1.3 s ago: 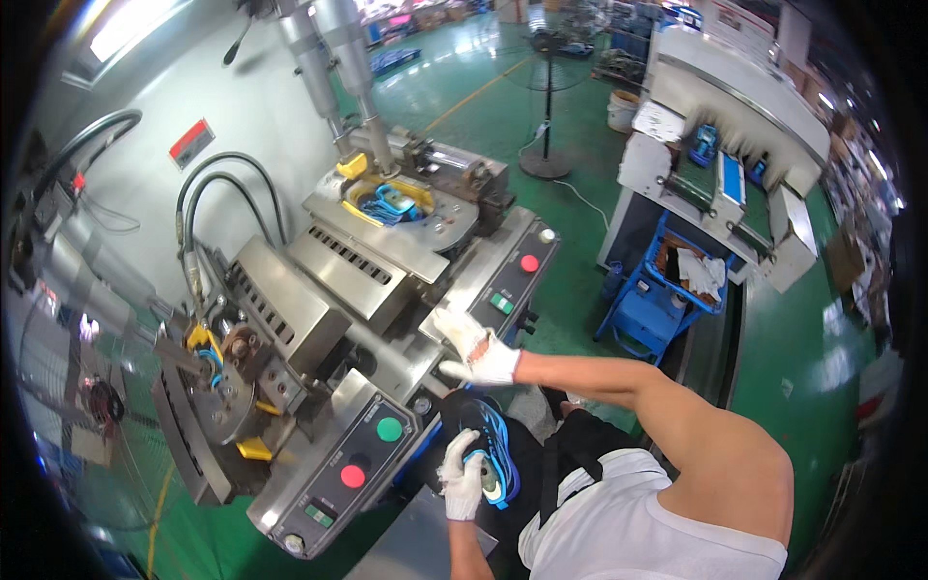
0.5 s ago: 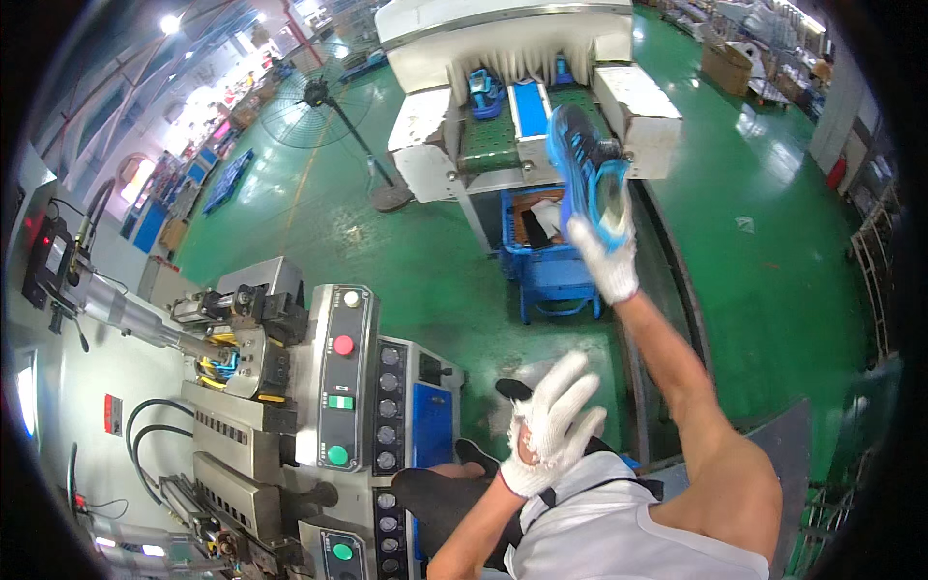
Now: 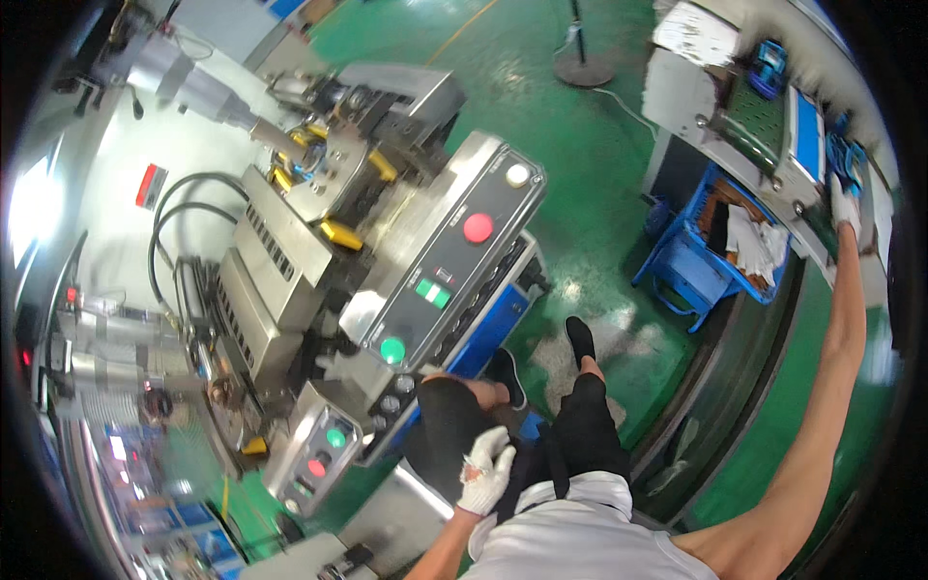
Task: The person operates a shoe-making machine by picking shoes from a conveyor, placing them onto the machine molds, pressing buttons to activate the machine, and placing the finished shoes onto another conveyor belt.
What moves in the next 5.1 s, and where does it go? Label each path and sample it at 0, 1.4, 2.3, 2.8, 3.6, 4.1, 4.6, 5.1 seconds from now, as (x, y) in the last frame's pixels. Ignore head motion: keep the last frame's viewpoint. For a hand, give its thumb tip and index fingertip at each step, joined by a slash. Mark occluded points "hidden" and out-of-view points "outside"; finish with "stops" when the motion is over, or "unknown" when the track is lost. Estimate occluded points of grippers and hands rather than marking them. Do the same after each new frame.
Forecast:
blue and black sneaker: (844, 157) hidden hidden hidden hidden hidden hidden (843, 223)
blue and black sneaker: hidden outside (432, 470) (405, 457) (240, 363) (218, 391) (221, 378) (221, 378)
blue and black sneaker: hidden hidden (235, 374) (193, 398) (360, 548) (352, 548) (353, 551) (453, 478)
left hand: (511, 452)/(503, 432) outside (236, 361)/(211, 359) (199, 400)/(180, 401) (408, 545)/(388, 546) (400, 538)/(383, 540) (368, 528)/(374, 526) (407, 427)/(433, 436)
right hand: (830, 174)/(845, 187) (429, 467)/(402, 447) (470, 498)/(451, 455) (440, 485)/(429, 443) (227, 355)/(233, 340) (233, 403)/(231, 375) (395, 482)/(356, 449) (473, 517)/(477, 452)

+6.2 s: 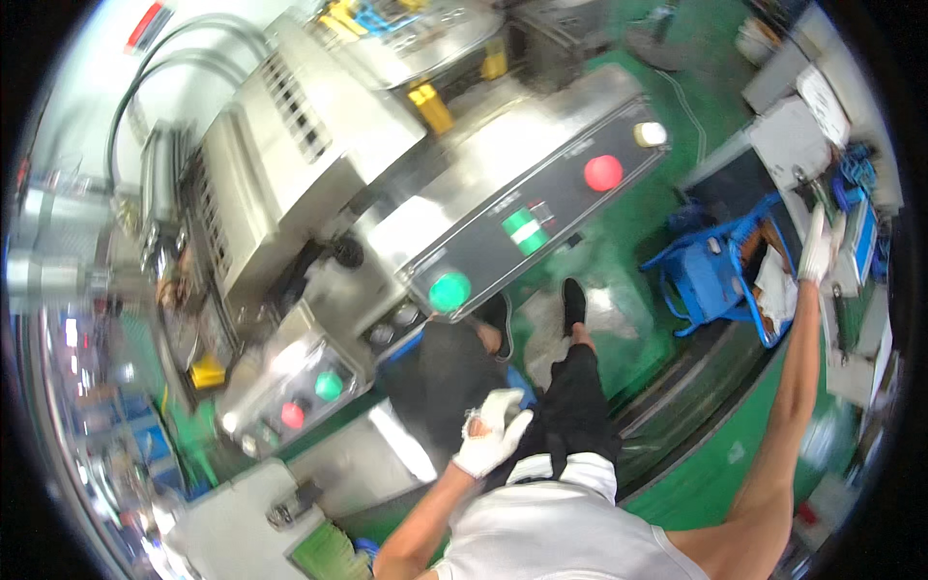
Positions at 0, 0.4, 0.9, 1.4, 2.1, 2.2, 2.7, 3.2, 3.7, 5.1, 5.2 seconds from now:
blue and black sneaker: hidden outside outside outside (357, 512) (365, 480) (574, 416) (602, 339) (617, 318) (375, 40) (375, 40)
blue and black sneaker: (377, 17) (377, 17) (377, 17) (377, 17) (377, 17) (377, 17) (377, 17) (414, 46) (373, 117) (448, 405) (454, 409)
left hand: (526, 416)/(520, 398) (401, 469)/(401, 465) outside outside (422, 470)/(409, 469) (434, 459)/(420, 455) (374, 206)/(335, 157) (394, 16)/(393, 12) (307, 123)/(303, 86) (460, 420)/(454, 396) (458, 413)/(453, 390)
right hand: (817, 206)/(822, 218) (596, 317)/(608, 285) (602, 278)/(602, 244) (590, 269)/(585, 239) (450, 469)/(410, 440) (456, 454)/(427, 427) (585, 423)/(587, 386) (600, 383)/(598, 373) (630, 352)/(631, 344) (415, 300)/(413, 237) (421, 297)/(424, 241)

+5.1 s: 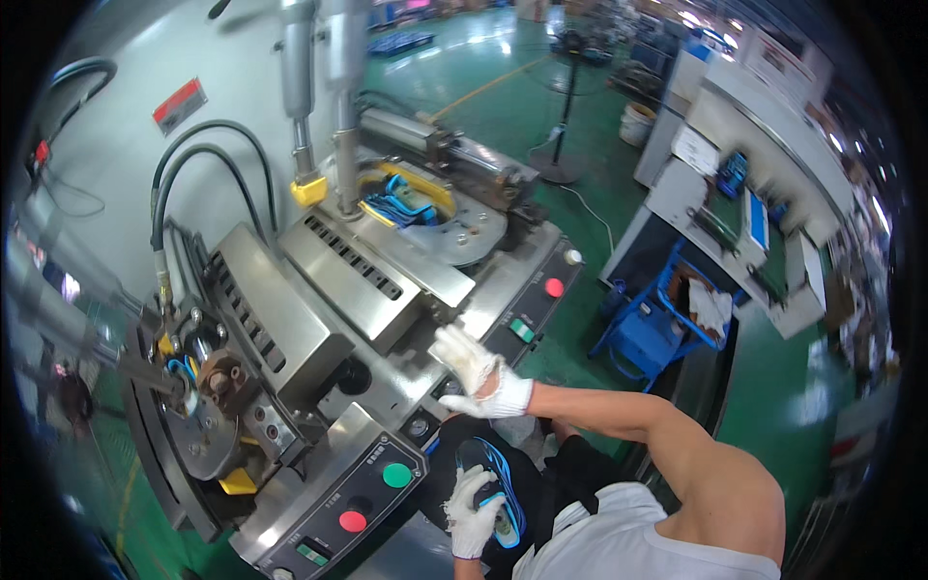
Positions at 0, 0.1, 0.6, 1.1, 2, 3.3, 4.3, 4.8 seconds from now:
blue and black sneaker: hidden hidden hidden hidden (228, 390) (228, 390) (202, 385) outside
blue and black sneaker: (490, 486) (500, 489) (609, 445) (793, 274) hidden hidden hidden hidden
blue and black sneaker: outside outside outside outside outside (429, 575) (523, 469) (352, 480)
left hand: (503, 497)/(492, 477) (498, 493)/(488, 473) (577, 430)/(571, 406) (696, 445)/(711, 420) outside outside/(412, 570) (195, 393)/(163, 389) outside
right hand: (446, 394)/(438, 340) (442, 398)/(436, 350) (585, 498)/(597, 429) (775, 282)/(786, 285) (607, 381)/(615, 363) (463, 577)/(435, 550) (561, 489)/(545, 441) (414, 467)/(407, 448)

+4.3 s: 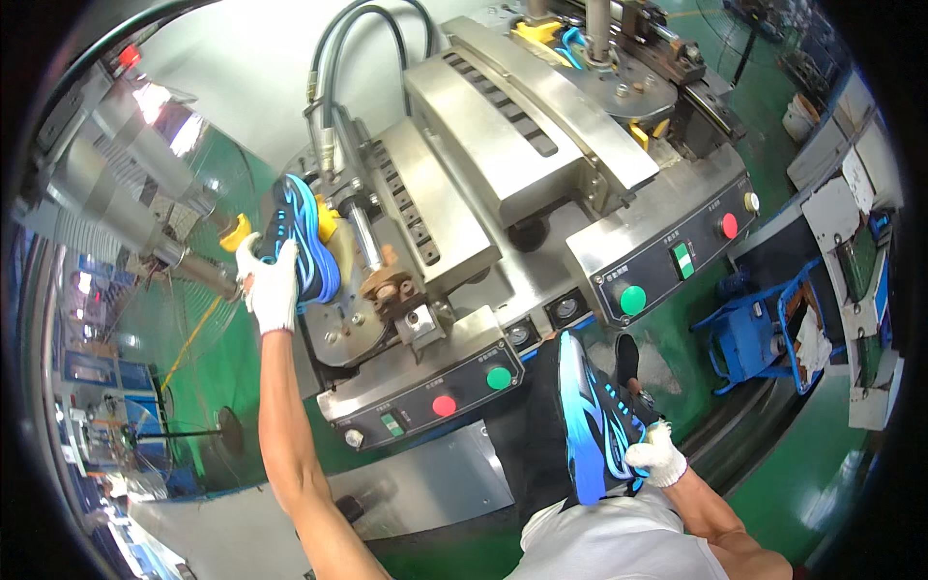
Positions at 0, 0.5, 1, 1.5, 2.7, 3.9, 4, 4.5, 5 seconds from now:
blue and black sneaker: (302, 239) (386, 488) (414, 486) (409, 487) (617, 400) (877, 249) stops
blue and black sneaker: (597, 420) (434, 387) (337, 251) (336, 242) (347, 298) hidden hidden hidden hidden
left hand: (291, 247)/(257, 239) (399, 503)/(370, 497) (437, 505)/(411, 497) (434, 507)/(411, 499) (609, 430)/(591, 392) (577, 431)/(570, 414) (542, 440)/(533, 427) outside outside
right hand: (621, 458)/(628, 400) (505, 383)/(505, 360) (337, 226)/(345, 199) (334, 225)/(347, 207) (588, 478)/(624, 419) (717, 338)/(738, 306) (664, 367)/(679, 324) (557, 394)/(538, 362) (559, 394)/(531, 367)

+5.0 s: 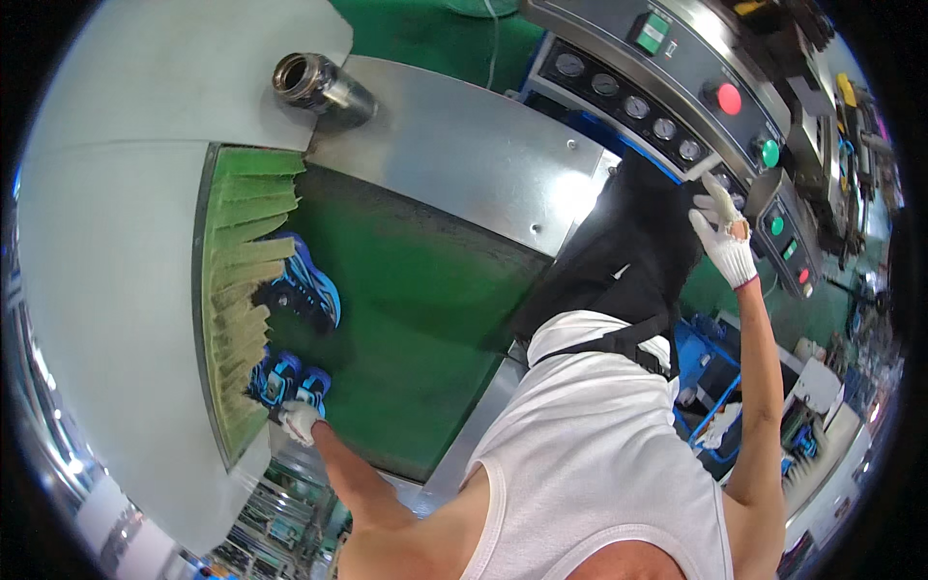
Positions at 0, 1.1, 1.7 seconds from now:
blue and black sneaker: (309, 394) (686, 195) (702, 313)
left hand: (283, 399)/(287, 411) (710, 234)/(725, 219) (837, 148)/(845, 128)
right hand: (695, 215)/(707, 177) (666, 229)/(675, 207) (706, 336)/(691, 324)

